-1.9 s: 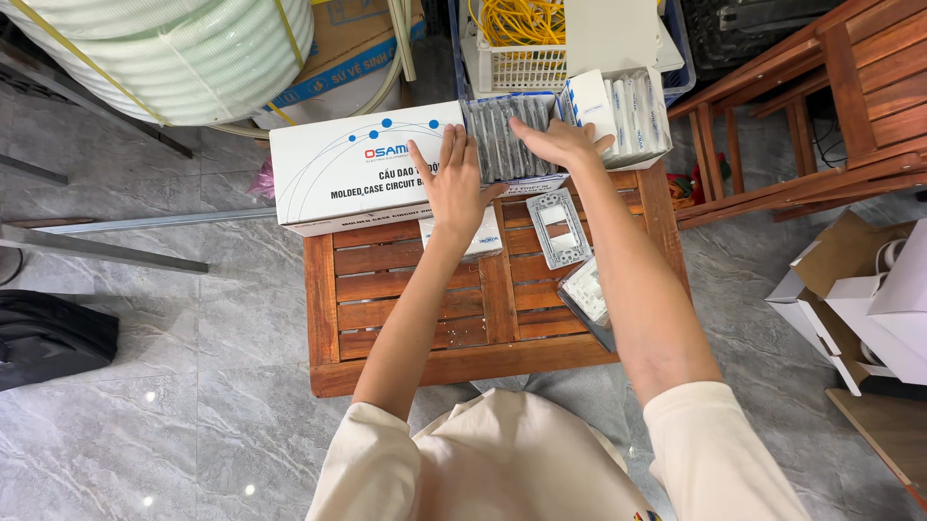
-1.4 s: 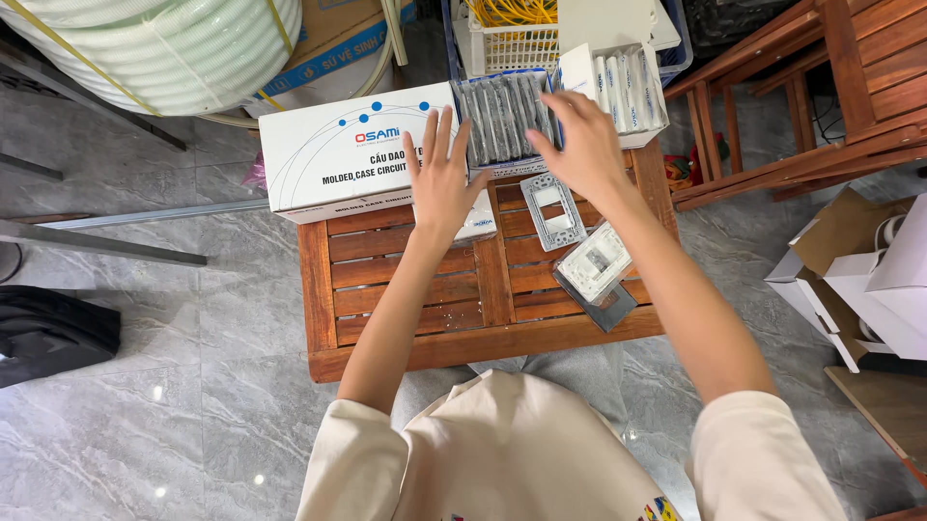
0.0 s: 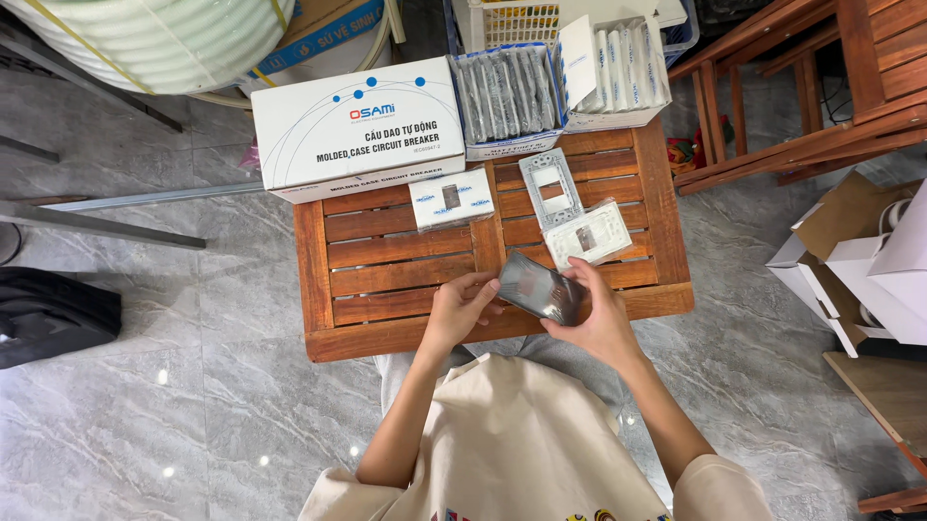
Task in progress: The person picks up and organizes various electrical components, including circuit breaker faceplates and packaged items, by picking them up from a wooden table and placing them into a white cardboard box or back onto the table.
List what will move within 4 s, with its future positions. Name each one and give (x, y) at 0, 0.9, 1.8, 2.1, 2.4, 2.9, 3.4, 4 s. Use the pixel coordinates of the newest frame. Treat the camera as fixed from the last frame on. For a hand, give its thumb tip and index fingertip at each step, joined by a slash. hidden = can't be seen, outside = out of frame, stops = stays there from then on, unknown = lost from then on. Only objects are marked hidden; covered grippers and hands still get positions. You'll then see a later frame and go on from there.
dark grey two-hole faceplate: (539, 288) (477, 273) (455, 250) (462, 252) (476, 258) (493, 227) (603, 65) (574, 62)
left hand: (498, 282)/(497, 276) (432, 263)/(437, 250) (415, 262)/(422, 239) (429, 275)/(429, 256) (459, 290)/(457, 272) (444, 218)/(453, 202) (554, 132)/(560, 105) (550, 139)/(549, 112)
right hand: (544, 326)/(572, 259) (533, 245)/(506, 292) (497, 289)/(513, 248) (496, 278)/(516, 231) (494, 268)/(520, 225) (531, 263)/(528, 247) (609, 120)/(614, 106) (582, 100)/(583, 91)

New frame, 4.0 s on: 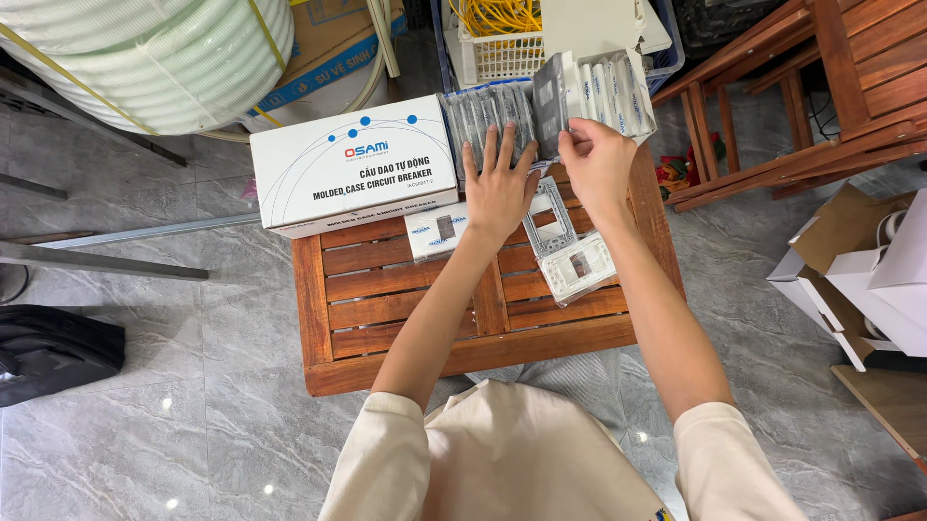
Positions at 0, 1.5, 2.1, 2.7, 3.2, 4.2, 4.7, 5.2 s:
unwrapped white faceplate with grey back frame: (547, 219) (547, 219) (512, 235) (482, 258) (465, 281) (470, 307) (446, 296) (445, 313)
left hand: (538, 171)/(535, 144) (488, 226)/(492, 205) (470, 269)/(469, 254) (464, 293)/(461, 274) (450, 280)/(448, 264) (463, 304)/(465, 290) (439, 302)/(433, 287) (410, 261)/(398, 254)
right hand: (565, 134)/(566, 125) (519, 233)/(563, 190) (529, 239)/(503, 211) (505, 263)/(500, 249) (493, 277)/(488, 263) (521, 324)/(470, 291) (477, 319)/(494, 255) (481, 337)/(478, 271)

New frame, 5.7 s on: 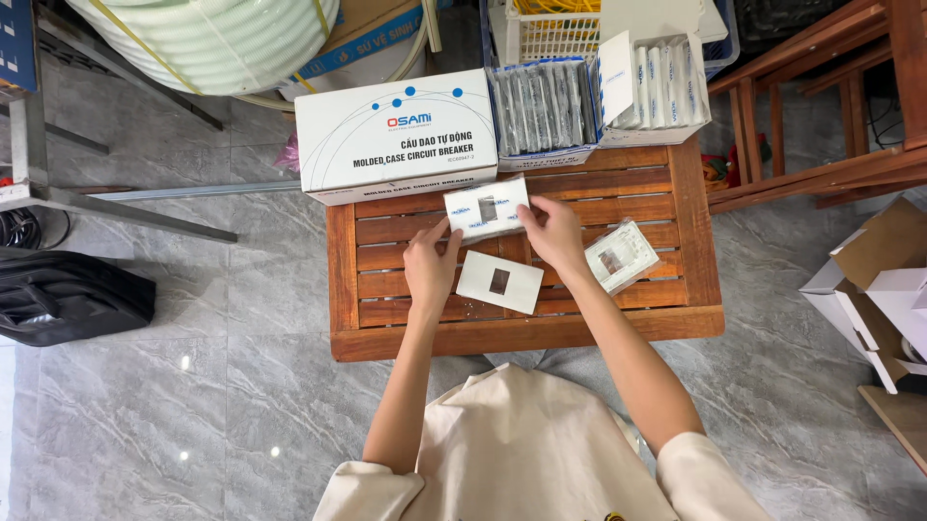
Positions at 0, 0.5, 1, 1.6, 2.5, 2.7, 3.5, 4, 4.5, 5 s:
plastic-wrapped white faceplate with blue logos: (487, 208) (516, 231) (502, 241) (506, 260) (497, 254) (496, 265) (519, 260) (552, 253) (728, 60) (765, 14)
left hand: (456, 232)/(445, 220) (478, 264)/(466, 243) (458, 266)/(444, 231) (465, 259)/(468, 244) (485, 268)/(467, 236) (472, 266)/(468, 251) (483, 288)/(497, 262) (507, 251)/(527, 191) (655, 161)/(668, 152) (698, 159)/(704, 98)
right hand: (520, 209)/(527, 201) (548, 234)/(544, 216) (568, 248)/(560, 218) (545, 246)/(540, 249) (516, 274)/(511, 273) (519, 279)/(515, 274) (548, 274)/(551, 206) (574, 261)/(563, 238) (725, 91)/(724, 83) (760, 52)/(759, 38)

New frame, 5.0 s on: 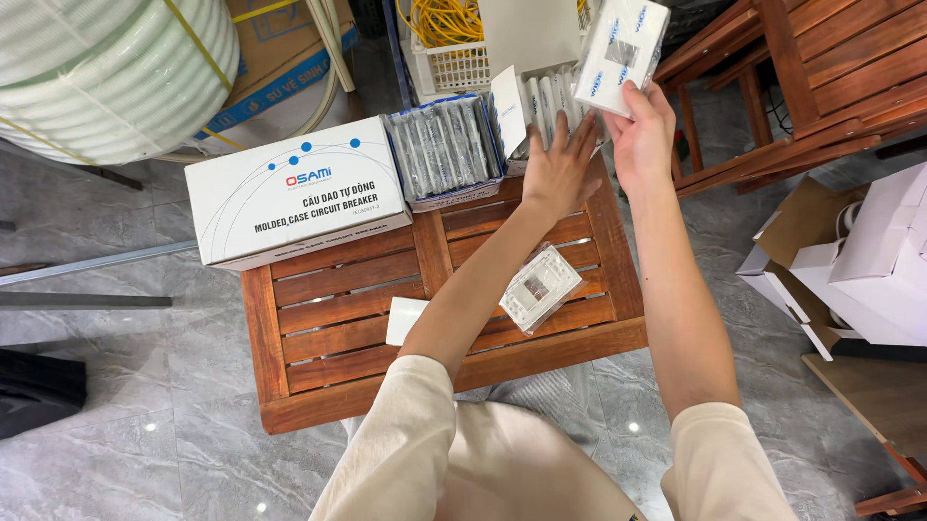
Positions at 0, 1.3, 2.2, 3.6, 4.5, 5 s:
plastic-wrapped white faceplate with blue logos: (620, 54) (584, 95) (574, 103) hidden hidden hidden
second plastic-wrapped white faceplate with blue logos: (537, 288) (537, 288) (537, 288) (473, 275) (389, 304) (394, 304)
left hand: (600, 182)/(594, 125) (576, 198)/(568, 132) (551, 196)/(567, 132) (450, 316)/(408, 265) (350, 323)/(345, 301) (369, 348)/(359, 326)
right hand: (626, 86)/(626, 71) (585, 117)/(591, 97) (587, 132)/(575, 114) (513, 272)/(515, 248) (435, 281)/(436, 262) (451, 285)/(438, 263)

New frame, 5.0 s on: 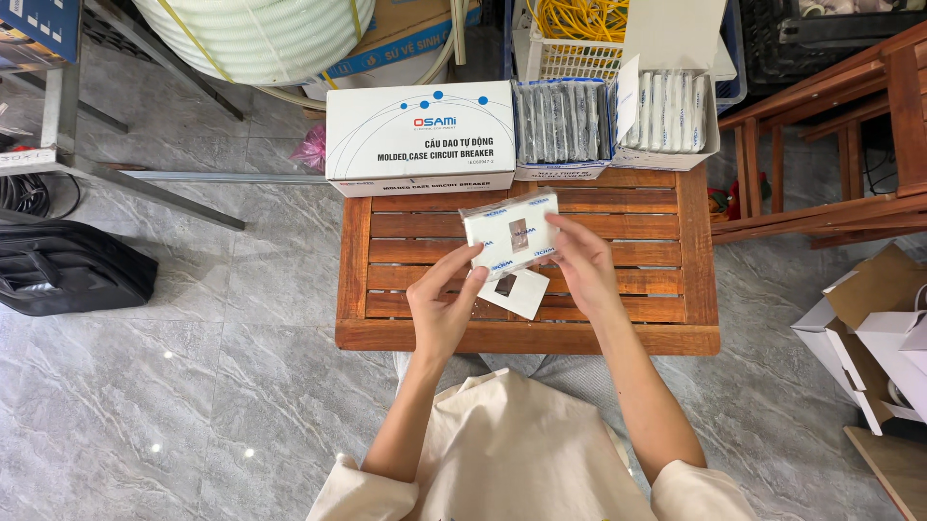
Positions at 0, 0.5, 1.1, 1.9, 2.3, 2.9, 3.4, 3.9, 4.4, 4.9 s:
second plastic-wrapped white faceplate with blue logos: (513, 234) (507, 239) (484, 265) (516, 273) (679, 174) (703, 88) (706, 92) (678, 90) (666, 95) hidden
left hand: (482, 268)/(480, 245) (475, 258)/(455, 229) (472, 253)/(453, 217) (492, 239)/(501, 236) (596, 207)/(608, 193) (662, 181)/(679, 141) (652, 173)/(652, 135) (642, 161)/(651, 135) (642, 177)/(653, 140) (533, 254)/(521, 229)
right hand: (559, 236)/(548, 215) (546, 248)/(553, 220) (510, 297)/(498, 302) (547, 272)/(546, 254) (701, 178)/(698, 175) (737, 88)/(730, 82) (729, 81)/(731, 80) (674, 92)/(679, 88) (662, 102)/(665, 107) (616, 192)/(627, 181)

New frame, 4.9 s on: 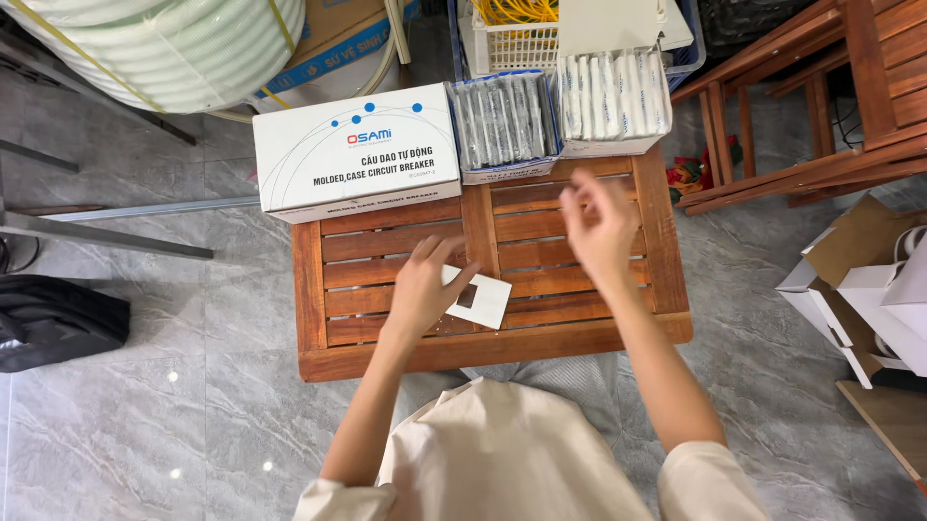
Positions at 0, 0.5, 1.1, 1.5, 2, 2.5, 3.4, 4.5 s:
unwrapped white faceplate with grey back frame: (474, 297) (461, 300) (458, 266) (454, 265) (448, 272) (452, 285) (446, 285) (569, 194)
left hand: (480, 268)/(467, 242) (436, 298)/(422, 284) (416, 273)/(414, 256) (398, 271)/(407, 248) (401, 275)/(403, 243) (436, 303)/(418, 265) (406, 286)/(407, 267) (488, 213)/(486, 181)
right hand: (560, 192)/(570, 180) (492, 335)/(505, 281) (505, 292)/(509, 219) (506, 263)/(501, 238) (498, 278)/(488, 269) (469, 295)/(498, 232) (494, 278)/(488, 269) (610, 202)/(602, 199)

